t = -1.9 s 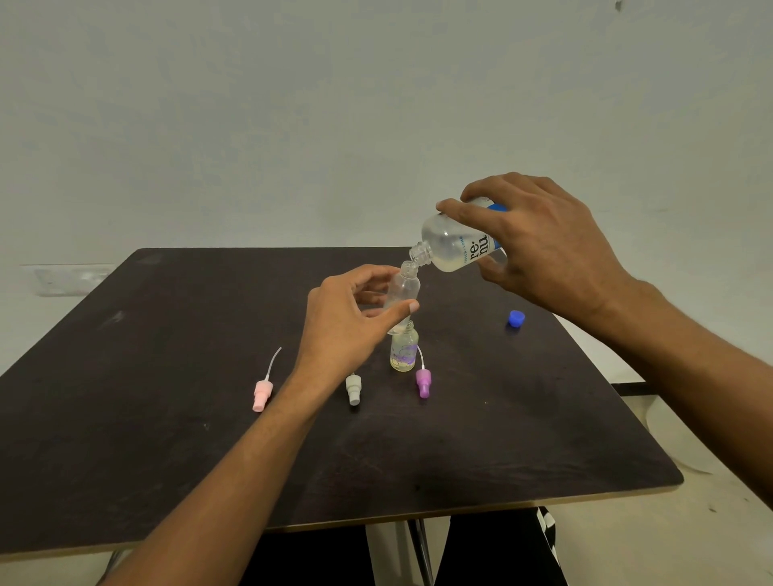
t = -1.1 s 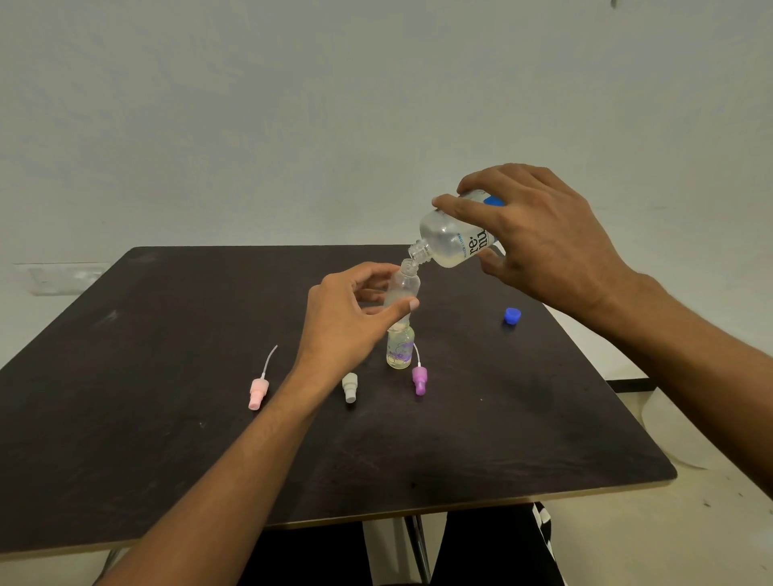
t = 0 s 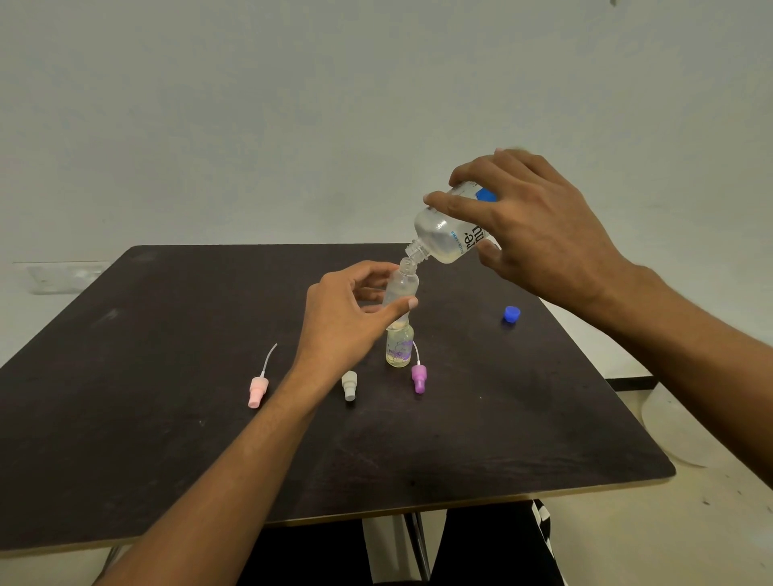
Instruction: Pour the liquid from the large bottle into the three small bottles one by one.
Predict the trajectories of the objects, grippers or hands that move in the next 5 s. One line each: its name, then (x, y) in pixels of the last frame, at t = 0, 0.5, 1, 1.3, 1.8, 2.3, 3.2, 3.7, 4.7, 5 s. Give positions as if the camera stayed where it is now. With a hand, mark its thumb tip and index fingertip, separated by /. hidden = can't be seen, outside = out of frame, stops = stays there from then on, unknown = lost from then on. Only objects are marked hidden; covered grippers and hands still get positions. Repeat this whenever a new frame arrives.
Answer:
large clear bottle with blue label: (457, 225) (451, 219) (452, 223) (460, 241) (471, 273) (488, 279) (490, 290) stops
small clear bottle: (400, 290) (398, 291) (397, 291) (399, 289) (397, 288) (389, 292) (241, 339) (243, 346) stops
left hand: (416, 299)/(400, 267) (416, 299)/(401, 268) (414, 300)/(400, 269) (415, 299)/(401, 267) (412, 296)/(396, 265) (400, 297)/(384, 268) (248, 345)/(239, 322) (249, 352)/(237, 327) (495, 335)/(478, 254) (500, 329)/(477, 264)
right hand: (486, 231)/(445, 185) (481, 225)/(435, 185) (484, 230)/(436, 188) (480, 258)/(449, 201) (457, 287)/(479, 239) (474, 287)/(500, 251) (478, 300)/(500, 262) (484, 307)/(505, 266) (478, 303)/(505, 257) (478, 309)/(504, 264)

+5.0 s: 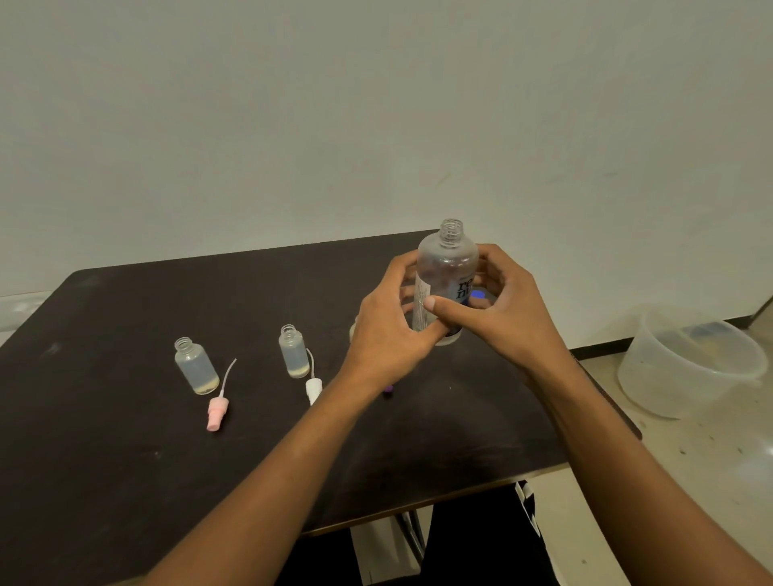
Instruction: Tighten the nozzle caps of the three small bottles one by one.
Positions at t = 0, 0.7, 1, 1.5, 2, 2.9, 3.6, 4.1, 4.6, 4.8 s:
large clear bottle with blue label: (444, 283) (437, 276) (462, 262) (488, 230) (477, 234) (472, 235) (428, 292) stops
left hand: (456, 319)/(427, 254) (456, 309)/(421, 255) (474, 295)/(439, 245) (487, 257)/(456, 225) (471, 260)/(447, 236) (469, 258)/(434, 223) (415, 271)/(388, 222) (361, 336)/(335, 287) (376, 354)/(344, 306) (375, 349)/(347, 309)
right hand: (430, 301)/(453, 251) (458, 282)/(468, 243) (474, 272)/(481, 238) (480, 241)/(484, 219) (468, 250)/(471, 229) (473, 242)/(482, 219) (424, 259)/(436, 211) (387, 328)/(388, 276) (416, 373)/(381, 359) (414, 377)/(376, 367)

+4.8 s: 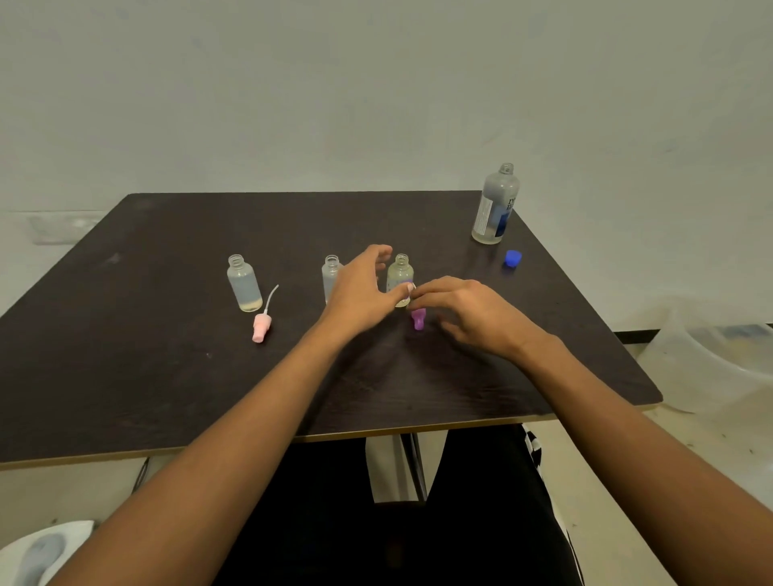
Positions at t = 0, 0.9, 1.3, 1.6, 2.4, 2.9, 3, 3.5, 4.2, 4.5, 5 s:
small yellowish bottle with purple label: (400, 280) (400, 273) (410, 256) (411, 258) (416, 256) (420, 257) (419, 256) (423, 255) (428, 257) (428, 256) (430, 264)
purple spray nozzle cap: (418, 318) (449, 258) (475, 142) (449, 150) (421, 208) (428, 210) (427, 205) (431, 208) (436, 207) (434, 211) (437, 217)
left hand: (411, 288)/(388, 249) (408, 278)/(396, 256) (415, 262)/(405, 238) (418, 264)/(408, 238) (425, 251)/(411, 224) (430, 250)/(418, 224) (429, 250)/(418, 223) (433, 249)/(421, 222) (439, 252)/(424, 223) (439, 249)/(423, 223) (441, 261)/(425, 232)
right hand: (445, 319)/(410, 306) (456, 267)/(446, 242) (468, 164)/(475, 133) (446, 174)/(450, 143) (423, 224)/(420, 197) (412, 226)/(431, 208) (416, 218)/(427, 198) (417, 225)/(431, 210) (422, 222)/(437, 203) (436, 219)/(425, 194) (432, 230)/(431, 205)

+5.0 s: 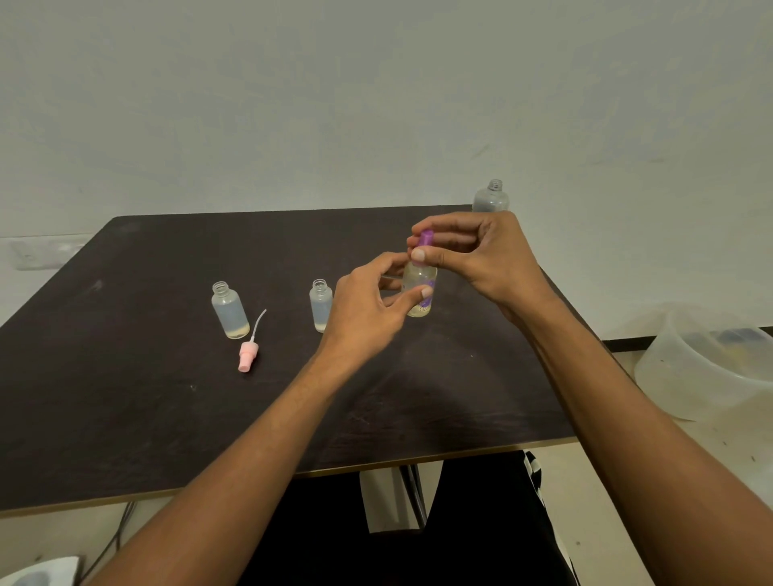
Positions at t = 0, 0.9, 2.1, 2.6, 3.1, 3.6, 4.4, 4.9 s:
small slim clear bottle: (321, 306) (321, 306) (321, 306) (321, 306) (321, 304) (322, 302) (360, 290) (362, 281)
small yellowish bottle with purple label: (419, 289) (406, 232) (377, 235) stops
purple spray nozzle cap: (425, 242) (407, 212) (387, 210) stops
white spray nozzle cap: hidden hidden (339, 351) (339, 351) (339, 351) (339, 324) (370, 195) (362, 230)
left hand: (430, 287)/(413, 256) (411, 239)/(401, 226) (396, 216)/(385, 177) (336, 278)/(321, 233) (331, 315)/(311, 279) (328, 307)/(319, 285) (367, 294)/(356, 262) (370, 282)/(357, 249)
right hand: (420, 256)/(418, 230) (404, 220)/(403, 204) (415, 206)/(418, 180) (413, 257)/(410, 222) (359, 349)/(326, 343) (353, 327)/(329, 312) (376, 207)/(375, 181) (370, 241)/(367, 218)

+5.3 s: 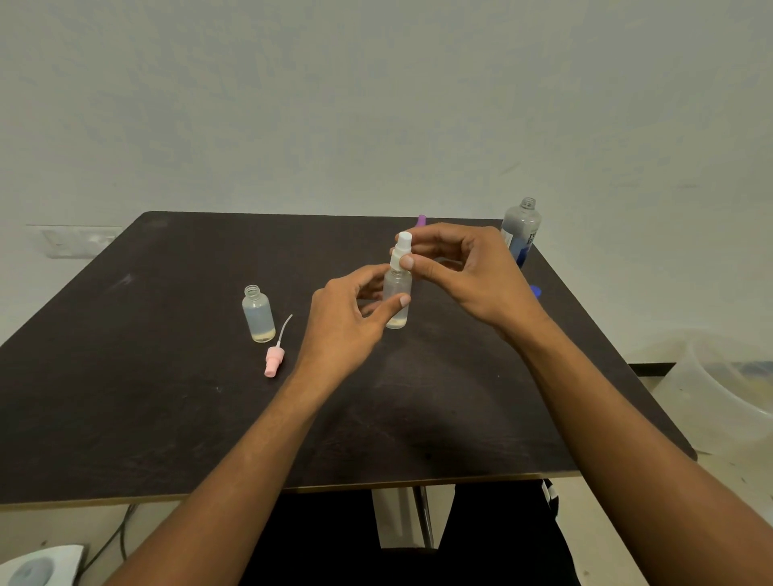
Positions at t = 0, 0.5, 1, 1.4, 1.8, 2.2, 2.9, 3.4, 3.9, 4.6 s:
small slim clear bottle: (396, 297) (401, 300) (402, 302) (408, 304) (411, 304) (411, 309) (396, 311) (378, 256) (379, 249) (377, 249)
white spray nozzle cap: (401, 250) (404, 251) (406, 257) (413, 255) (418, 255) (417, 264) (403, 269) (379, 224) stops
left hand: (405, 296)/(391, 261) (409, 298)/(398, 264) (412, 300)/(402, 268) (416, 301)/(406, 269) (419, 303)/(407, 268) (422, 308)/(411, 276) (406, 312)/(393, 286) (387, 255)/(377, 235) (383, 248)/(376, 233) (384, 251)/(366, 230)
right hand: (407, 261)/(402, 235) (399, 264)/(410, 249) (407, 270)/(396, 243) (400, 262)/(402, 240) (395, 268)/(413, 252) (413, 280)/(408, 254) (383, 281)/(404, 261) (384, 222)/(382, 217) (401, 224)/(384, 219) (405, 227)/(390, 214)

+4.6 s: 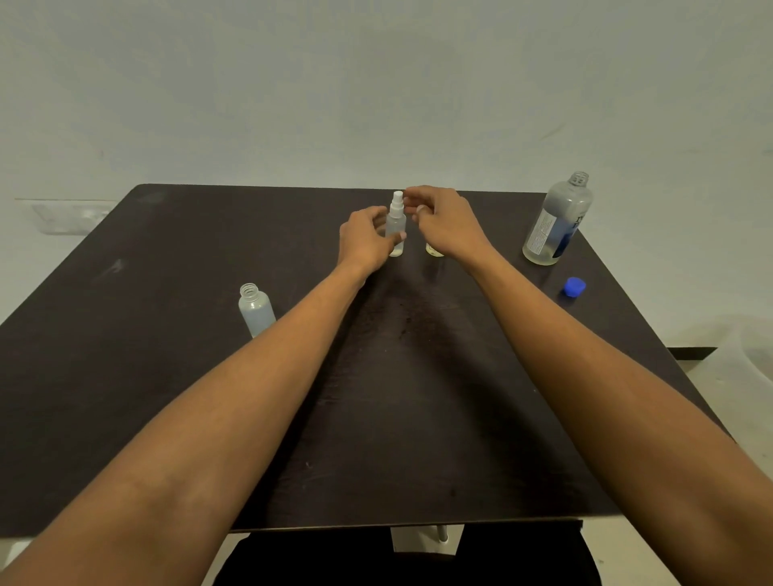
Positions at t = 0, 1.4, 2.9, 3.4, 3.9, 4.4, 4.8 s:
small clear bottle: (256, 312) (256, 312) (387, 298) (392, 301) (394, 301) (397, 302) (404, 303)
pink spray nozzle cap: (276, 372) (276, 372) (427, 178) (432, 190) (403, 247) (400, 254) (407, 250)
left hand: (403, 236)/(382, 210) (257, 306)/(229, 256) (392, 315)/(384, 271) (397, 318)/(388, 272) (402, 314)/(390, 272) (407, 311)/(394, 269) (413, 312)/(403, 273)
right hand: (428, 209)/(411, 192) (323, 352)/(294, 329) (423, 197)/(432, 161) (431, 209)/(440, 171) (403, 261)/(403, 231) (401, 269)/(402, 238) (402, 259)/(408, 228)

